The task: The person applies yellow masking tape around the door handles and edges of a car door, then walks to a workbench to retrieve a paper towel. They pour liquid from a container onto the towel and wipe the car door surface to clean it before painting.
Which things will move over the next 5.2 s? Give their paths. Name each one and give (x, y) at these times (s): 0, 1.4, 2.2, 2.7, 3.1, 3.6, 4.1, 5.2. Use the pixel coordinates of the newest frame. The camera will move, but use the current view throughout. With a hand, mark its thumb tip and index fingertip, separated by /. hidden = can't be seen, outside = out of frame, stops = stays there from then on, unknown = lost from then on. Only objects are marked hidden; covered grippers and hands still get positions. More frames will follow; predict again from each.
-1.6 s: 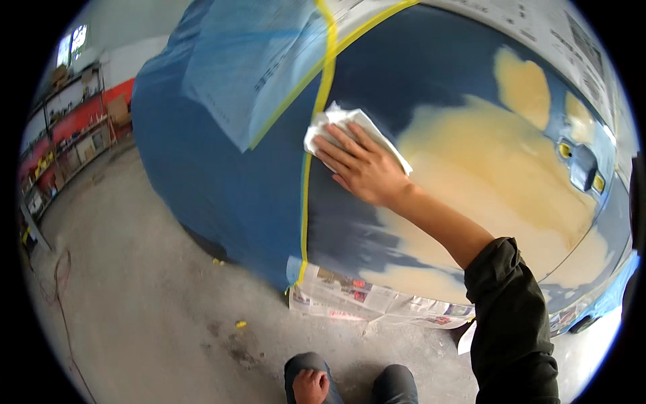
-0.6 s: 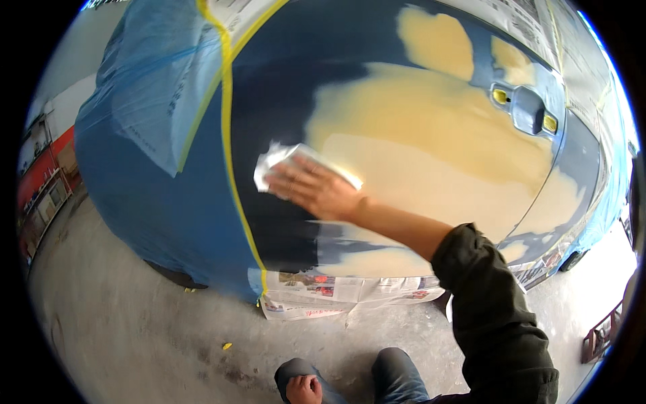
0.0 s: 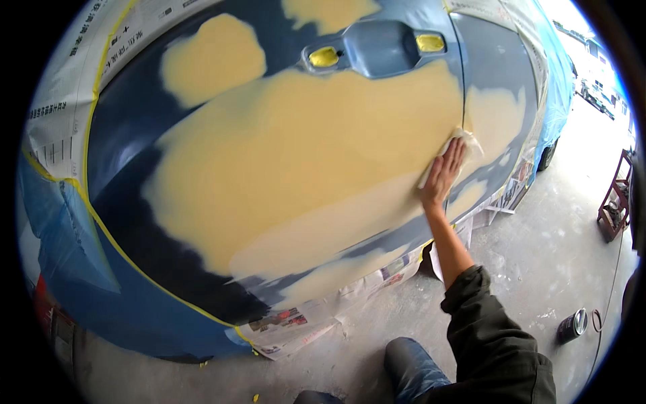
white paper towel: (452, 157) (414, 245) (426, 222) (332, 261) (264, 291) (391, 238) (286, 302) (280, 312)
left hand: (323, 403)/(320, 400) outside/(310, 403) outside outside outside/(334, 403) outside outside outside
right hand: (437, 160)/(451, 140) (405, 240)/(419, 239) (405, 223)/(427, 210) (324, 281)/(309, 270) (273, 305)/(249, 299) (395, 255)/(377, 255) (304, 312)/(282, 311) (290, 317)/(274, 317)

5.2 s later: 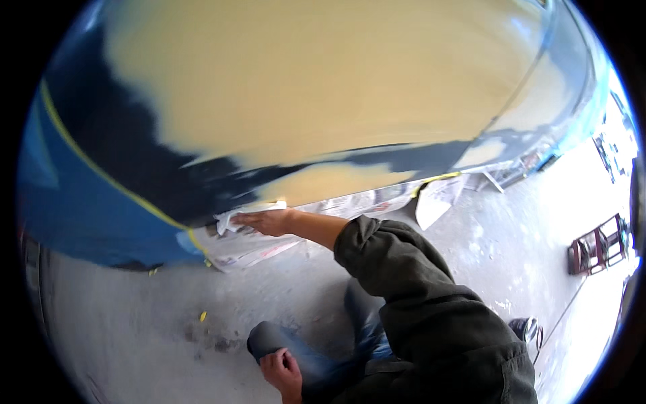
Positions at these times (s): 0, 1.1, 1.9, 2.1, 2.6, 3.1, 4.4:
white paper towel: (247, 216) (417, 137) (540, 65) (556, 27) (575, 59) (570, 103) (563, 101)
left hand: (287, 354)/(287, 352) (282, 344)/(278, 343) (302, 313)/(294, 307) (337, 293)/(327, 286) (404, 286)/(390, 283) (373, 298)/(361, 299) (380, 301)/(371, 300)
right hand: (258, 224)/(239, 221) (384, 148)/(401, 127) (526, 59)/(541, 48) (536, 11)/(547, 3) (565, 52)/(572, 43) (566, 91)/(575, 93) (549, 100)/(563, 91)

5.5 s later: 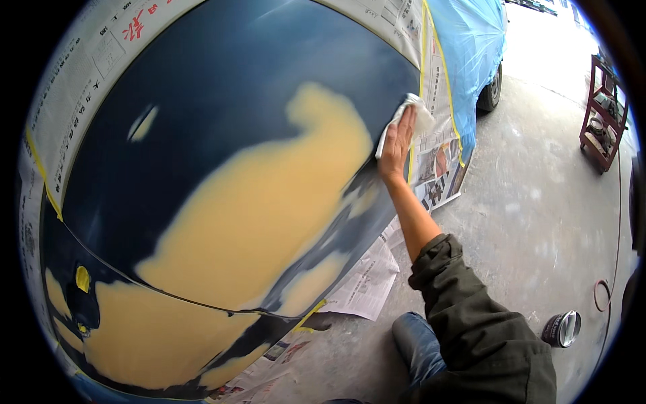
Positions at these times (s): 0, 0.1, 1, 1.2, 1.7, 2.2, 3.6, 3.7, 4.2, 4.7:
white paper towel: (404, 124) (392, 144) (400, 136) (393, 179) (367, 242) (317, 343) (357, 232) (367, 207) (272, 291) (310, 259)
left hand: outside outside outside outside outside outside outside outside outside/(362, 403) outside
right hand: (391, 127)/(407, 108) (385, 140)/(401, 129) (379, 144)/(402, 125) (377, 178)/(399, 166) (364, 235)/(377, 235) (326, 329)/(310, 333) (356, 255)/(341, 238) (365, 230)/(350, 212) (286, 302)/(259, 307) (326, 263)/(303, 280)

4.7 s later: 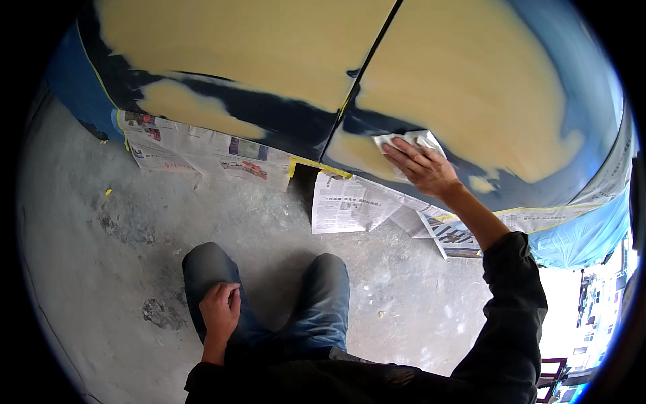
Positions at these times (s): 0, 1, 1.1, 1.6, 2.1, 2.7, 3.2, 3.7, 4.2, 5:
white paper towel: (411, 149) (402, 174) (397, 162) (341, 164) (459, 120) (512, 42) (578, 104) (592, 76) (497, 187) (351, 182)
left hand: (237, 291)/(237, 287) (245, 294)/(244, 290) (247, 294)/(246, 290) (242, 296)/(242, 293) (247, 289)/(245, 287) (243, 273)/(240, 271) (247, 274)/(245, 269) (240, 265)/(237, 259) (243, 276)/(241, 270) (234, 284)/(233, 281)
right hand: (408, 168)/(386, 150) (401, 191)/(384, 179) (396, 184)/(379, 168) (350, 182)/(329, 168) (427, 136)/(431, 103) (471, 44)/(500, 6) (565, 82)/(597, 92) unknown

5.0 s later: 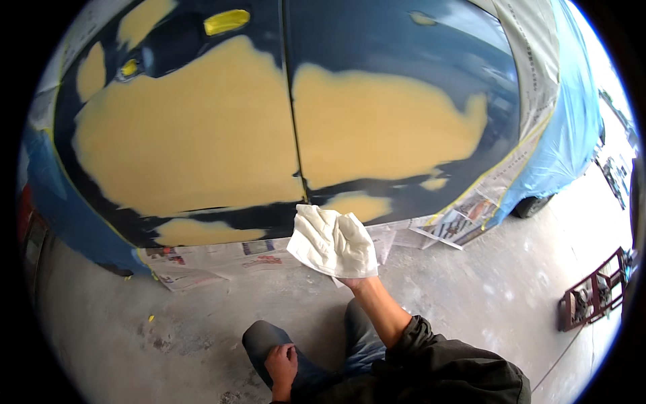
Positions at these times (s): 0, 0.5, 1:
white paper towel: (332, 242) (354, 298) (388, 361)
left hand: (293, 348)/(292, 346) (326, 334)/(322, 333) (345, 345)/(333, 342)
right hand: (348, 216)/(318, 208) (359, 282)/(339, 280) (387, 344)/(387, 338)

